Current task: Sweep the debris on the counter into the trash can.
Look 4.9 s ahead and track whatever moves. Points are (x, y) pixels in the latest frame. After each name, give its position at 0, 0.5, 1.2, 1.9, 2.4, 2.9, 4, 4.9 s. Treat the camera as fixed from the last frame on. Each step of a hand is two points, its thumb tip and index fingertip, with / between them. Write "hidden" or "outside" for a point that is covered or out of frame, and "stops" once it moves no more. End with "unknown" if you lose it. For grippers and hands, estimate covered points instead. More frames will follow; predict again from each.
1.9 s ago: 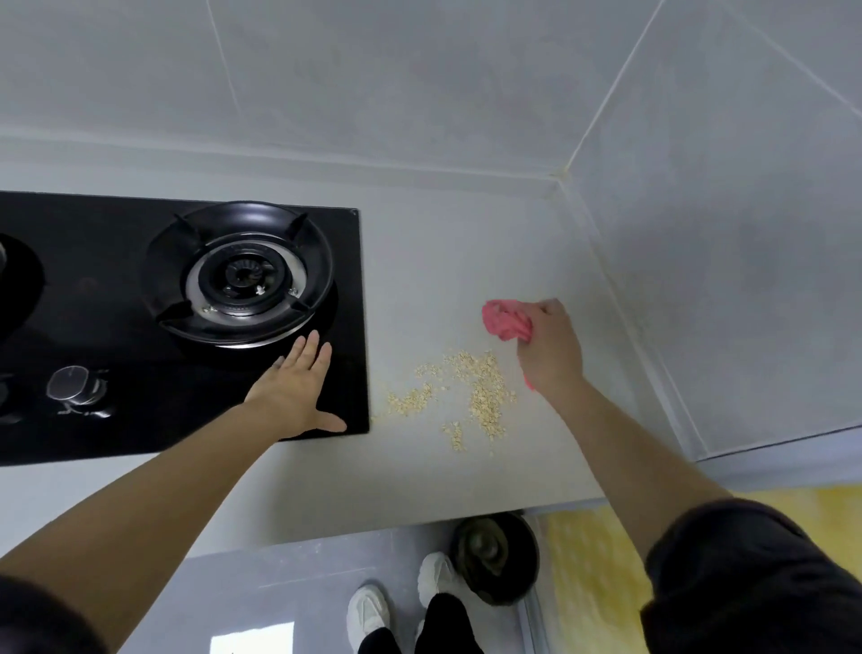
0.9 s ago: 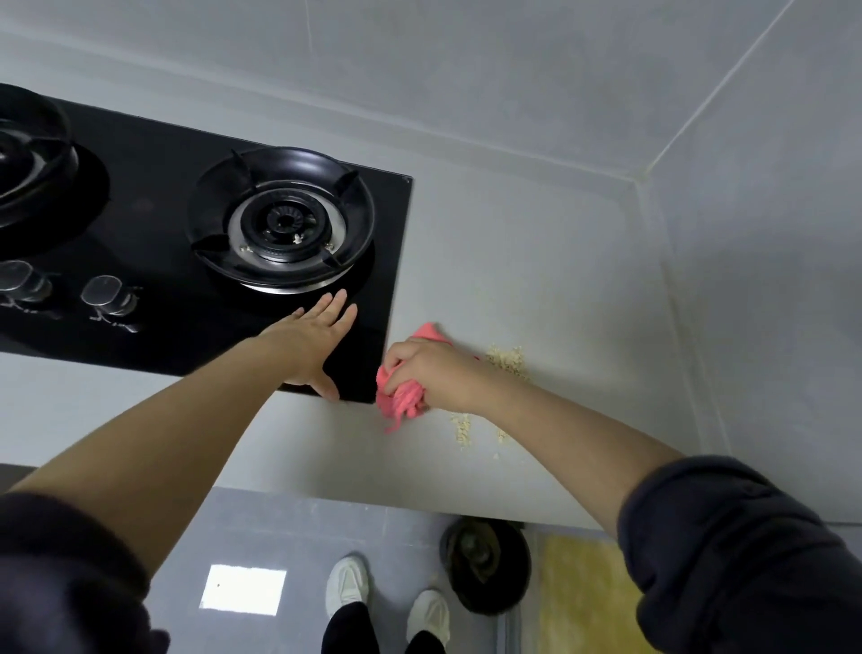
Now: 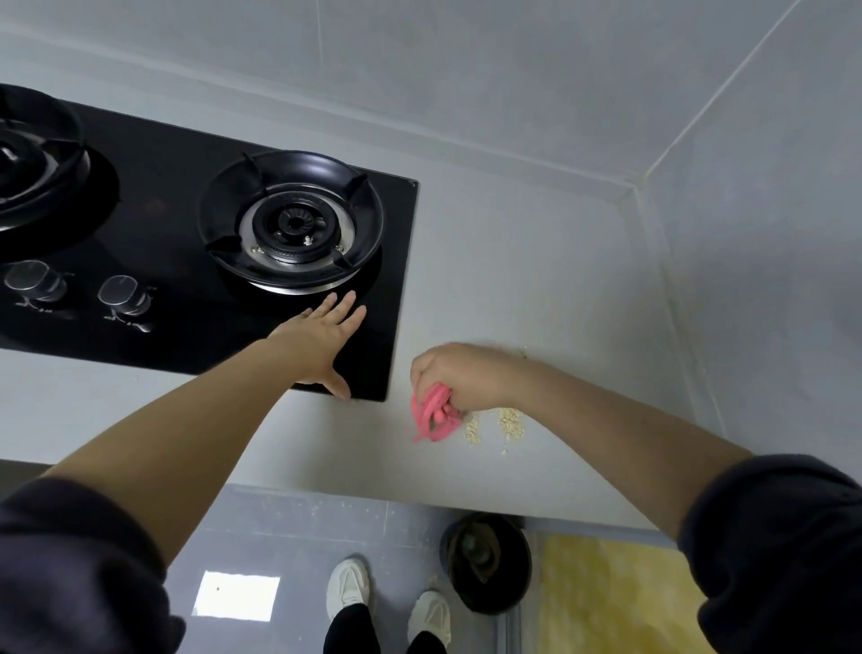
pink cleaning cloth: (435, 410) (457, 404) (463, 372) (572, 369) (628, 382) (644, 400) (531, 620) (512, 584)
left hand: (348, 393)/(362, 300) (342, 396)/(358, 304) (383, 352)/(374, 300) (439, 364)/(451, 310) (508, 407)/(543, 348) (560, 444)/(575, 410) (447, 569)/(444, 572) (450, 555)/(443, 550)
right hand: (458, 393)/(437, 407) (477, 392)/(455, 405) (485, 366)/(454, 365) (569, 363)/(569, 342) (634, 370)/(629, 355) (639, 382)/(653, 372) (543, 602)/(536, 573) (515, 572)/(515, 566)

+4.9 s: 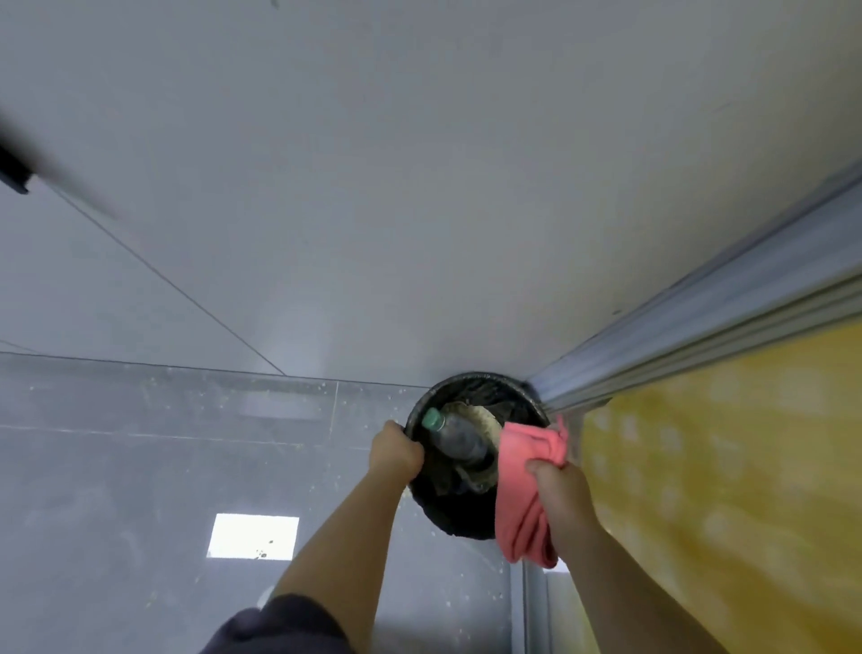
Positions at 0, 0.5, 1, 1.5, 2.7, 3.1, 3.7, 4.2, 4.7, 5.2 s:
pink cleaning cloth: (527, 488) (513, 457) (621, 361) hidden hidden hidden hidden hidden hidden hidden
round black trash can: (474, 456) (427, 452) (221, 417) hidden hidden hidden hidden hidden hidden hidden
left hand: (415, 447)/(406, 442) (351, 462)/(363, 448) outside/(17, 392) unknown
right hand: (530, 468)/(531, 459) (515, 433)/(513, 435) (629, 214)/(583, 160) unknown

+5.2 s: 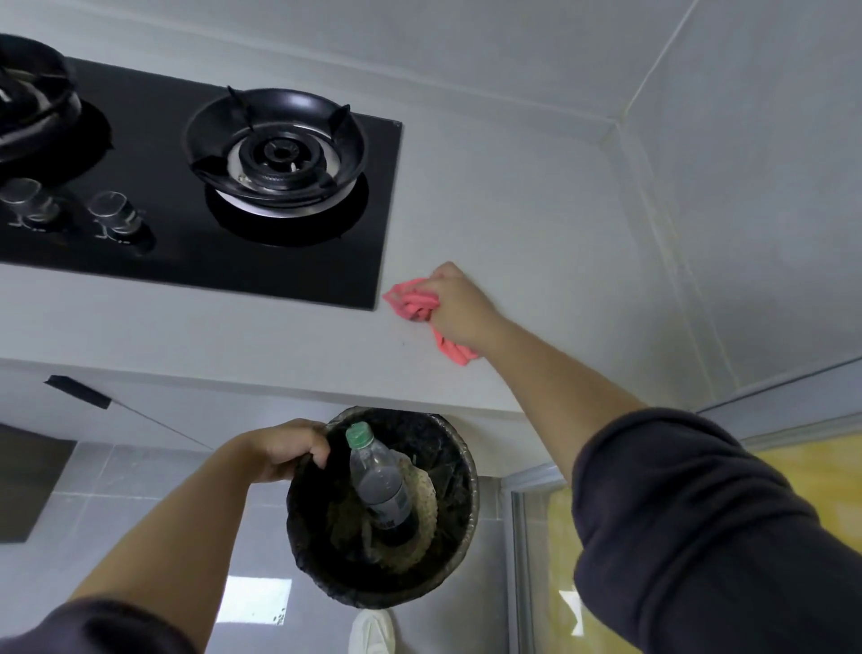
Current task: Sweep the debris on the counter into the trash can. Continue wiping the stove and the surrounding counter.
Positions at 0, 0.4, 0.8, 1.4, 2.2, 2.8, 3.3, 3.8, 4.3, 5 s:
pink cleaning cloth: (424, 313) (446, 446) (565, 315) (596, 351) (575, 493) (538, 527) (512, 532) (512, 520) (527, 521) (557, 523)
round black trash can: (382, 507) (377, 503) (411, 508) (467, 510) (512, 507) (502, 547) (481, 531) (482, 519) (491, 524) (491, 524)
left hand: (320, 468)/(344, 463) (314, 465)/(339, 462) (347, 474)/(372, 468) (406, 467)/(425, 463) (458, 473)/(471, 463) (460, 555)/(461, 542) (457, 542)/(454, 534) (451, 528)/(450, 523) (479, 556)/(488, 520) (463, 532)/(459, 524)
right hand: (432, 310)/(411, 302) (437, 430)/(415, 443) (541, 293)/(534, 301) (581, 335)/(569, 344) (580, 474)/(570, 474) (543, 524)/(540, 515) (514, 519)/(519, 506) (513, 510)/(511, 501) (525, 510)/(532, 505) (556, 508)/(563, 486)

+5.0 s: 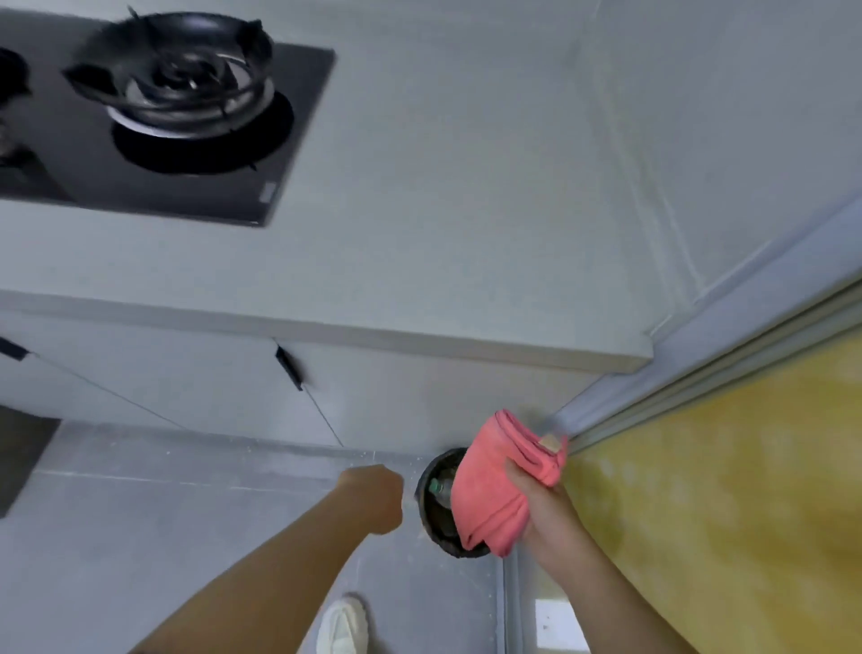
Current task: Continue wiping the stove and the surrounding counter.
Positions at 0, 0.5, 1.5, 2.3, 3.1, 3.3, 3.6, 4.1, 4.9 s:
pink cleaning cloth: (501, 480) (333, 189) outside outside outside outside outside outside outside
left hand: (386, 494)/(390, 486) (62, 306)/(62, 332) outside outside outside outside outside outside outside
right hand: (500, 461)/(512, 435) (335, 178)/(310, 178) (34, 134)/outside outside outside outside outside outside outside

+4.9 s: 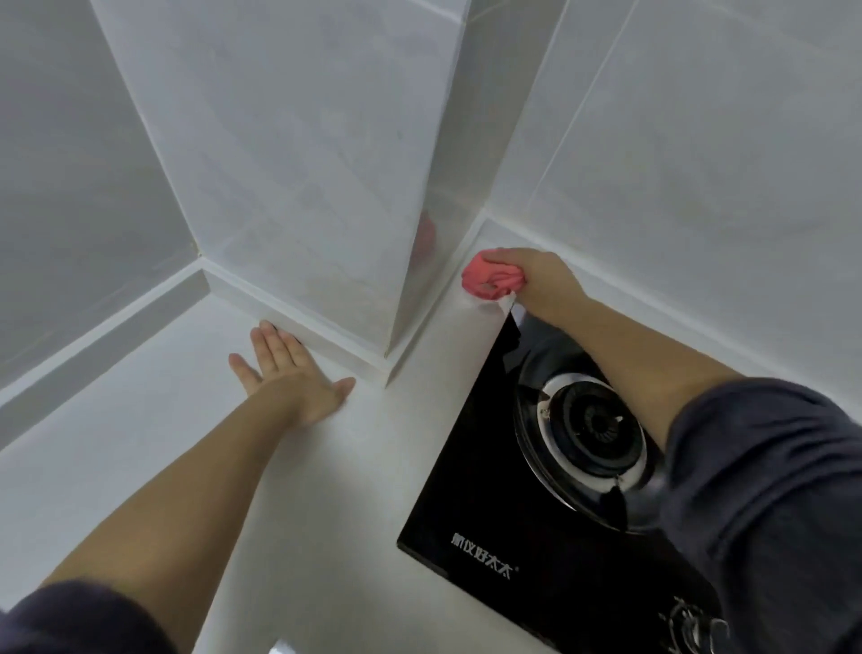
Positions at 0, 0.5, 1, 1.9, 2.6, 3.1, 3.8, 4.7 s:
pink cleaning cloth: (492, 276) (450, 304) (488, 265) (478, 292) (454, 386) (478, 278) (389, 416) (348, 595)
left hand: (350, 375)/(276, 334) (355, 366)/(278, 329) (359, 367)/(280, 328) (359, 368)/(280, 324) (315, 375)/(286, 326) (365, 368)/(284, 324) (312, 399)/(283, 348) (234, 486)/(249, 425)
right hand: (515, 279)/(490, 256) (466, 310)/(447, 293) (502, 260)/(492, 275) (478, 285)/(485, 294) (460, 390)/(447, 391) (485, 284)/(483, 270) (404, 422)/(393, 408) (356, 631)/(314, 583)

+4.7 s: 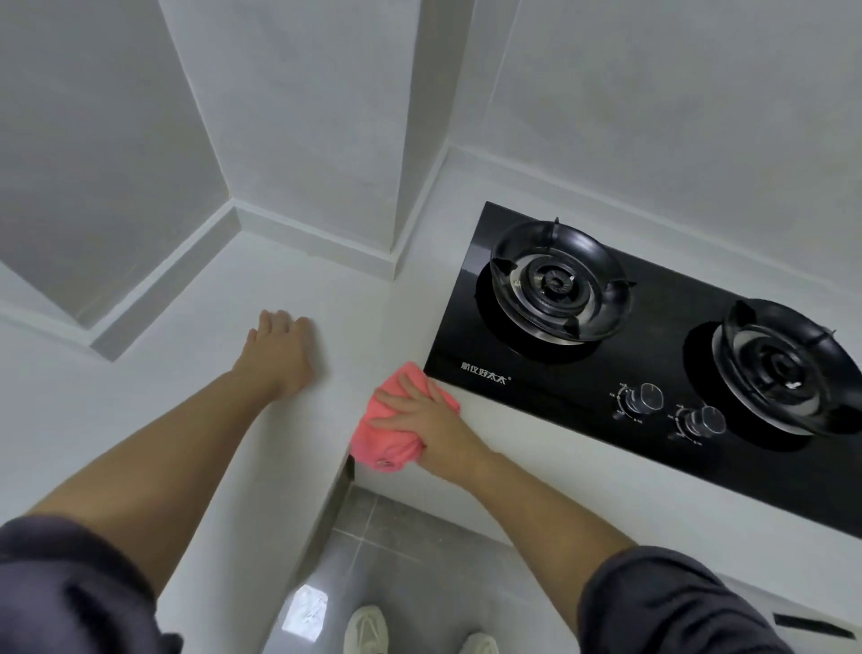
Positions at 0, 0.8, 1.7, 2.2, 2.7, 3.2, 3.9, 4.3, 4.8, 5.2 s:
pink cleaning cloth: (396, 421) (483, 432) (485, 440) (474, 445) (639, 498) (661, 527) (579, 474) (709, 532) (620, 500) (792, 558)
left hand: (298, 362)/(299, 322) (386, 383)/(383, 351) (382, 396)/(385, 363) (411, 377)/(413, 340) (493, 397)/(484, 362) (524, 463)/(517, 417) (474, 424)/(478, 377) (511, 443)/(520, 396) (517, 441)/(531, 393) (641, 469)/(649, 425)
right hand: (406, 441)/(370, 416) (484, 455)/(462, 430) (498, 447)/(480, 405) (473, 475)/(449, 448) (638, 516)/(614, 488) (677, 542)/(641, 524) (605, 492)/(564, 472) (688, 541)/(681, 530) (640, 507)/(603, 493) (792, 578)/(762, 551)

